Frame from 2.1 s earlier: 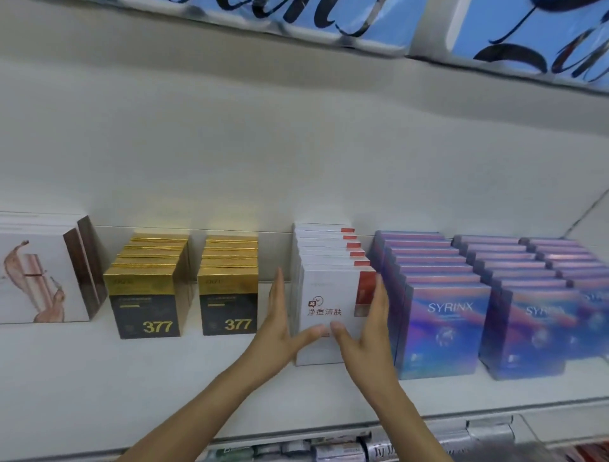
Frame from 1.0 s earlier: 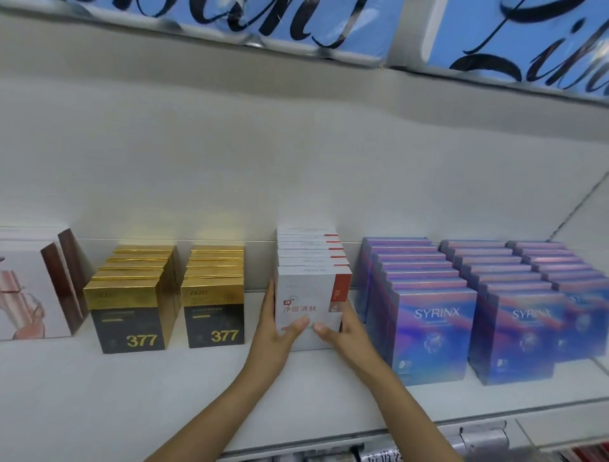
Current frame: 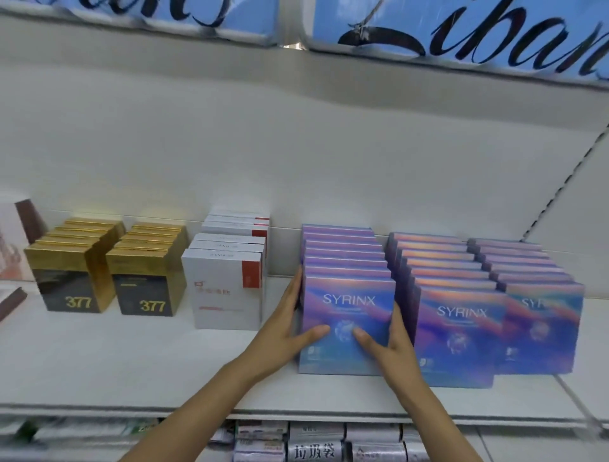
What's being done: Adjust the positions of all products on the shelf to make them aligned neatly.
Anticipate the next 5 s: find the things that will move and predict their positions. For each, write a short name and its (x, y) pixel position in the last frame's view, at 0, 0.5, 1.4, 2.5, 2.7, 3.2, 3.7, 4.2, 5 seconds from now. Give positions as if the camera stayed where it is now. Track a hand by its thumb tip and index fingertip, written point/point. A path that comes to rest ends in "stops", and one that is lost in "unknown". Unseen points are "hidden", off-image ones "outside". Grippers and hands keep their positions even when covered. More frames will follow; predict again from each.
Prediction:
white box with rose-gold serum picture: (9, 301) (9, 301) (9, 301) (9, 301) (9, 301) outside outside outside (10, 257)
left hand: (329, 326)/(308, 267) (255, 318)/(259, 307) (216, 273)/(215, 252) (130, 316)/(121, 268) outside outside outside outside outside
right hand: (353, 330)/(386, 291) (326, 310)/(361, 266) (225, 276)/(248, 253) (195, 274)/(216, 231) (85, 310)/(69, 278) outside outside outside/(5, 237) outside

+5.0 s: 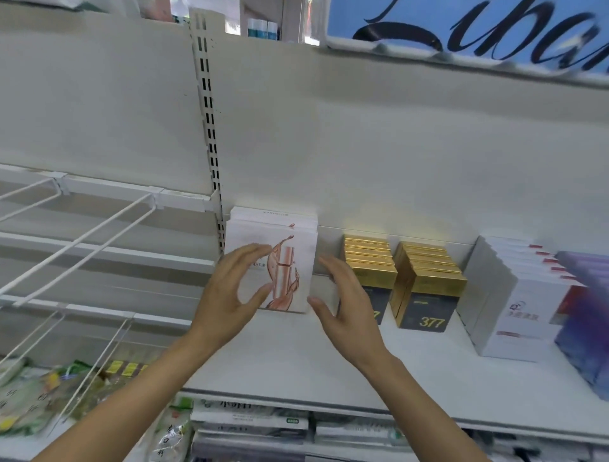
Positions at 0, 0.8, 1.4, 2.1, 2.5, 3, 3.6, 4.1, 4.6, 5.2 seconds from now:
row of iridescent SYRINX boxes: (585, 319) (585, 319) (585, 319) (605, 332) (595, 331) (601, 318) outside outside outside outside
left hand: (270, 284)/(267, 249) (587, 399)/(588, 362) outside outside/(603, 308) outside/(582, 307) outside/(581, 311) outside/(585, 309) outside/(578, 310) outside outside
right hand: (308, 292)/(318, 258) outside outside outside outside outside outside outside outside outside

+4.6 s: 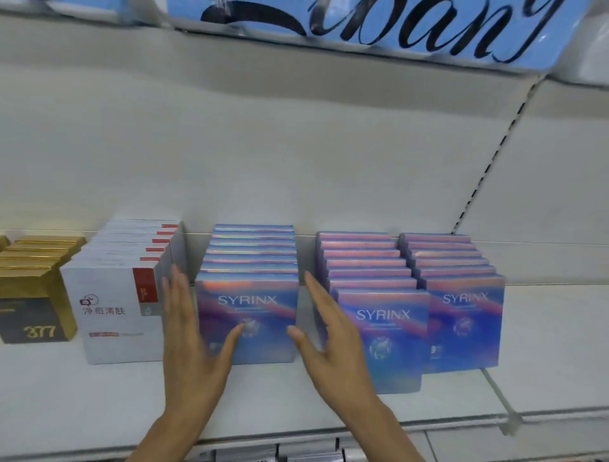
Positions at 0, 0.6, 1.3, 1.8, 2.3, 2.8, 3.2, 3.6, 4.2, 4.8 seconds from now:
row of iridescent SYRINX boxes: (374, 316) (370, 317) (363, 315) (363, 315) (356, 300) (357, 301) (358, 300) (360, 301) stops
left hand: (242, 313)/(178, 267) (397, 383)/(338, 311) (368, 361)/(343, 307) (367, 350)/(346, 304) (359, 330)/(346, 293) (372, 326)/(336, 292) (367, 329)/(334, 291) (366, 325)/(325, 288) (366, 358)/(328, 308) (222, 314)/(207, 291)
right hand: (291, 321)/(309, 274) (412, 373)/(424, 330) (379, 352)/(392, 307) (381, 356)/(377, 306) (373, 333)/(374, 298) (371, 327)/(381, 294) (373, 327)/(383, 297) (371, 324)/(393, 286) (398, 331)/(429, 289) (290, 310)/(297, 281)

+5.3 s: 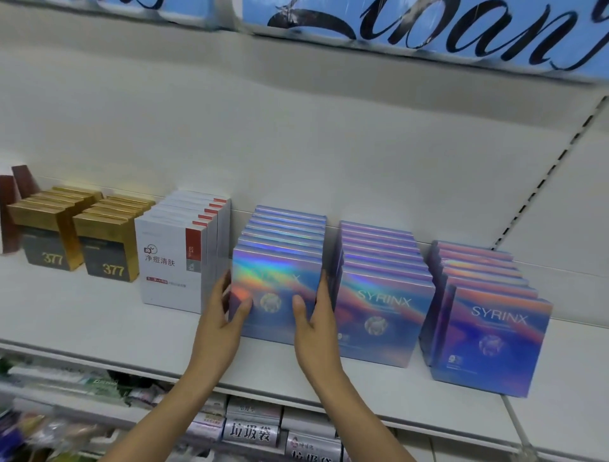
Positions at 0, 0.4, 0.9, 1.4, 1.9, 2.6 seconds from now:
row of iridescent SYRINX boxes: (488, 321) (488, 321) (487, 323) (470, 319) (470, 319) (468, 312)
left hand: (253, 296)/(236, 269) (333, 348)/(347, 315) (515, 377)/(462, 314) (488, 333)/(456, 308) (484, 342)/(458, 306) (474, 329)/(456, 300)
right hand: (295, 291)/(318, 262) (396, 346)/(433, 300) (520, 361)/(531, 328) (505, 348)/(491, 315) (506, 347)/(493, 315) (502, 342)/(502, 310)

